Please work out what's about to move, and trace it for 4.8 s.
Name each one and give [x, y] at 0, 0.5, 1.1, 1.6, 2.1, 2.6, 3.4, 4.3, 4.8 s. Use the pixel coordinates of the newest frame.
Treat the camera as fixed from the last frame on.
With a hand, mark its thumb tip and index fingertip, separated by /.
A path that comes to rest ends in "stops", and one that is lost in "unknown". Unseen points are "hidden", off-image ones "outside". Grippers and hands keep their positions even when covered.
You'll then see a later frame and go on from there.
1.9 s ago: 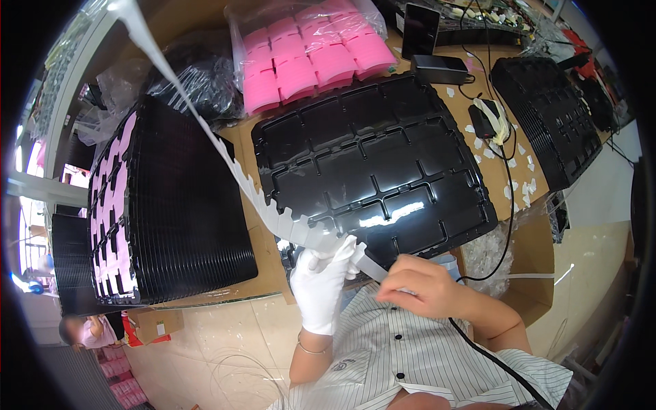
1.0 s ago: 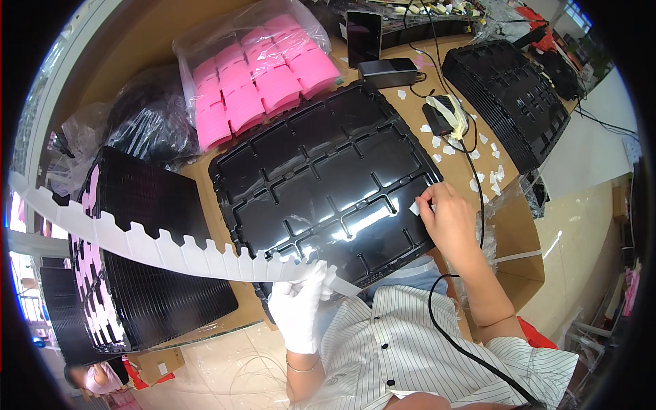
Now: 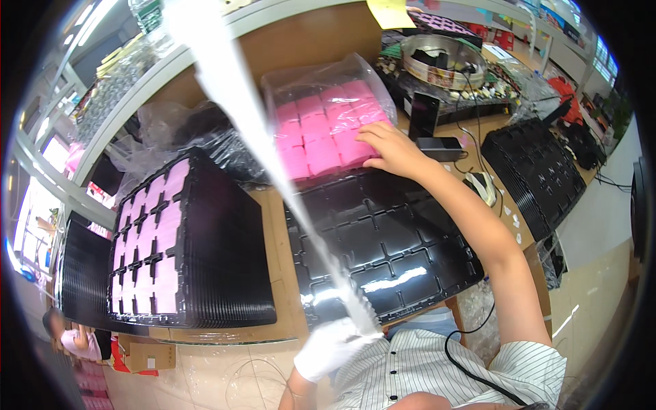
long white strip of adhesive tabs: [282, 184] [332, 172] [297, 173] [350, 168] stops
pink foam sheet: [328, 131] [318, 140] [323, 144] [338, 136] [355, 179] [371, 232] [379, 238] stops
left hand: [374, 335]/[369, 325] [357, 334]/[348, 328] [292, 204]/[319, 200] [374, 184]/[366, 161] [342, 221]/[337, 213] [318, 286]/[305, 269] [324, 301]/[312, 289] [318, 229]/[314, 226] [405, 279]/[403, 247]
right hand: [366, 157]/[360, 138] [358, 154]/[356, 149] [362, 129]/[366, 124] [368, 137]/[373, 132] [404, 209]/[401, 199] [435, 276]/[430, 265] [456, 270]/[451, 262] [421, 185]/[418, 174] [448, 254]/[444, 246]

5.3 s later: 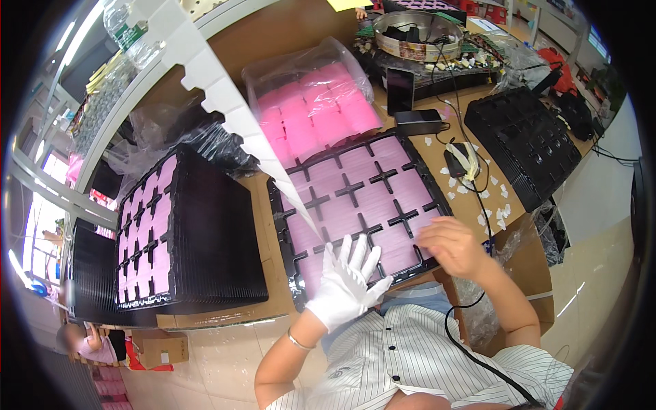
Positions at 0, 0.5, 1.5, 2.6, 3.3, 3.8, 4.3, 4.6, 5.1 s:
long white strip of adhesive tabs: [266, 159] [266, 159] [266, 159] [266, 159] [329, 164] [236, 177] [250, 173] [275, 177] [269, 181]
black plastic tray: [359, 210] [359, 210] [192, 222] [145, 228] stops
pink foam sheet: [359, 210] [359, 210] [196, 220] [145, 228] stops
small white adhesive tab: hidden hidden hidden hidden hidden [335, 250] [308, 194] [309, 194] [312, 197]
left hand: [385, 282]/[370, 245] [336, 291]/[327, 278] [119, 308]/[109, 294] [200, 264]/[181, 244] [373, 271]/[355, 238] [302, 241]/[300, 241] [277, 233]/[274, 230] stops
right hand: [423, 252]/[422, 246] [369, 289]/[360, 281] [499, 201]/[476, 187] [459, 230]/[442, 224] [350, 337]/[358, 332] [339, 249]/[340, 244] [306, 189]/[308, 185] [307, 191]/[313, 187] [312, 195]/[316, 192]

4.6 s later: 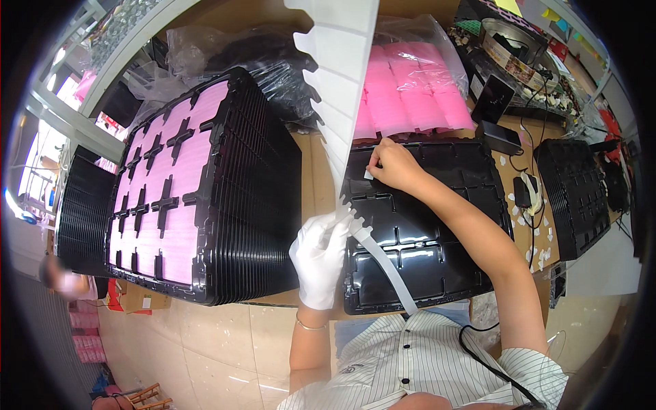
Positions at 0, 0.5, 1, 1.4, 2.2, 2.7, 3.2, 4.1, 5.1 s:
long white strip of adhesive tabs: [338, 143] [331, 149] [364, 137] [325, 121] [426, 117] [430, 76] [438, 80] [404, 216] [283, 226]
small white adhesive tab: hidden hidden [403, 242] [456, 180] hidden hidden hidden hidden hidden
small white adhesive tab: hidden hidden hidden hidden hidden hidden hidden [388, 309] [378, 285]
left hand: [345, 221]/[341, 215] [344, 217]/[340, 212] [388, 219]/[381, 218] [383, 214]/[375, 210] [465, 220]/[460, 176] [453, 146]/[442, 138] [464, 156]/[458, 149] [378, 305]/[371, 288] [343, 284]/[334, 278]
right hand: [369, 170]/[376, 167] [380, 178]/[384, 176] [406, 239]/[409, 236] [458, 181]/[461, 178] [450, 228]/[453, 226] [457, 166]/[466, 169] [465, 167]/[483, 161] [386, 314]/[385, 306] [383, 293]/[388, 286]

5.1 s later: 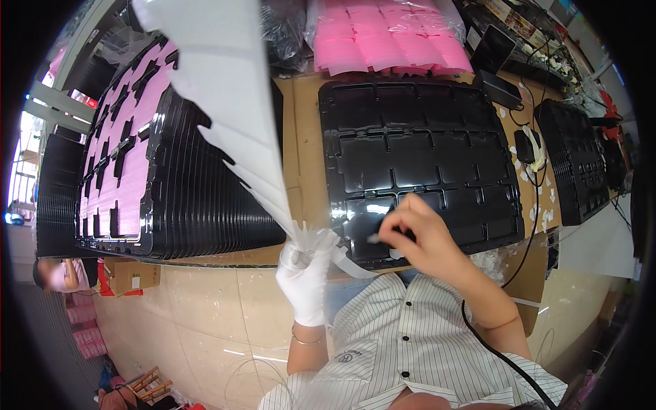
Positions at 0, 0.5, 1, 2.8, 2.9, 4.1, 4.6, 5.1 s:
long white strip of adhesive tabs: [256, 159] [280, 161] [247, 156] [303, 121] [302, 123] [261, 150] [249, 155] [243, 163]
small white adhesive tab: [373, 238] [374, 227] [393, 250] hidden hidden hidden hidden hidden
small white adhesive tab: hidden hidden hidden [463, 237] [462, 241] [494, 209] [488, 219] [487, 222]
left hand: [332, 237]/[322, 231] [335, 241]/[326, 234] [333, 245]/[317, 234] [451, 215]/[443, 207] [450, 214]/[441, 205] [416, 219]/[408, 210] [419, 229]/[408, 212] [419, 229]/[409, 216]
right hand: [379, 248]/[384, 239] [378, 222]/[384, 217] [416, 231]/[418, 221] [466, 242]/[472, 239] [467, 244]/[473, 241] [494, 217]/[500, 216] stops

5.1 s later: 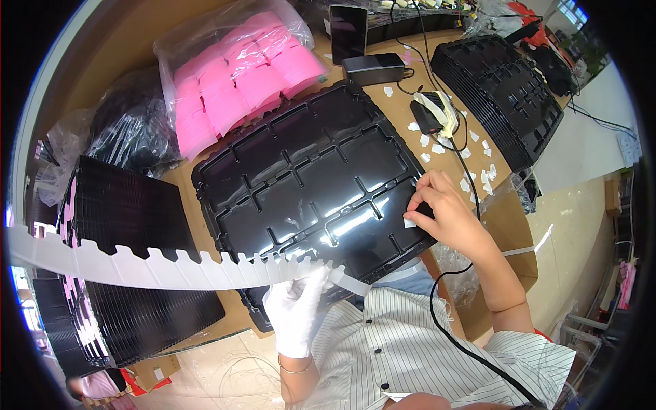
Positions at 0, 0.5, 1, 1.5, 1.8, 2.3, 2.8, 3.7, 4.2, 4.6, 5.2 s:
long white strip of adhesive tabs: [159, 273] [159, 270] [174, 234] [334, 111] [286, 93] stops
pink foam sheet: [241, 80] [241, 80] [241, 80] [232, 75] [234, 79] [248, 95] [304, 189] [308, 197] stops
left hand: [322, 270]/[311, 258] [318, 267]/[306, 259] [328, 292]/[322, 286] [354, 316]/[357, 300] [290, 300]/[287, 263] [287, 147]/[263, 125] [260, 265]/[231, 243] [260, 285]/[238, 270] [246, 198]/[242, 186] [295, 219]/[281, 182] [360, 267]/[343, 225]
right hand: [410, 215]/[416, 209] [411, 228]/[417, 223] [500, 241]/[501, 234] [284, 103]/[265, 79] [261, 88]/[263, 83] [269, 106]/[271, 94] [383, 235]/[372, 221] [421, 234]/[417, 227] [345, 123]/[339, 108] [344, 170]/[331, 144] [408, 207]/[393, 188]

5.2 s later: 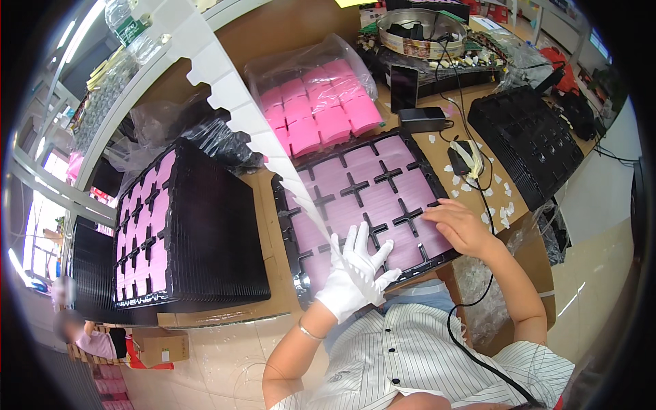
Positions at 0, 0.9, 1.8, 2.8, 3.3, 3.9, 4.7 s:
long white strip of adhesive tabs: [274, 154] [274, 154] [274, 154] [274, 154] [274, 154] [238, 180] [264, 182]
black plastic tray: [364, 210] [364, 210] [329, 202] [138, 229] [144, 227] stops
pink foam sheet: [364, 210] [364, 210] [333, 199] [139, 229] [144, 227] stops
small white adhesive tab: hidden hidden hidden hidden hidden [357, 271] [308, 197]
left hand: [392, 273]/[385, 238] [354, 290]/[341, 268] [285, 298]/[242, 278] [187, 271]/[165, 230] [188, 276]/[161, 237] [338, 257]/[336, 250] [283, 226]/[285, 228]
right hand: [436, 228]/[426, 213] [360, 288]/[359, 278] [490, 192]/[466, 176] [481, 192]/[453, 186] [473, 215]/[439, 213] [361, 277]/[360, 267] [306, 192]/[309, 187]

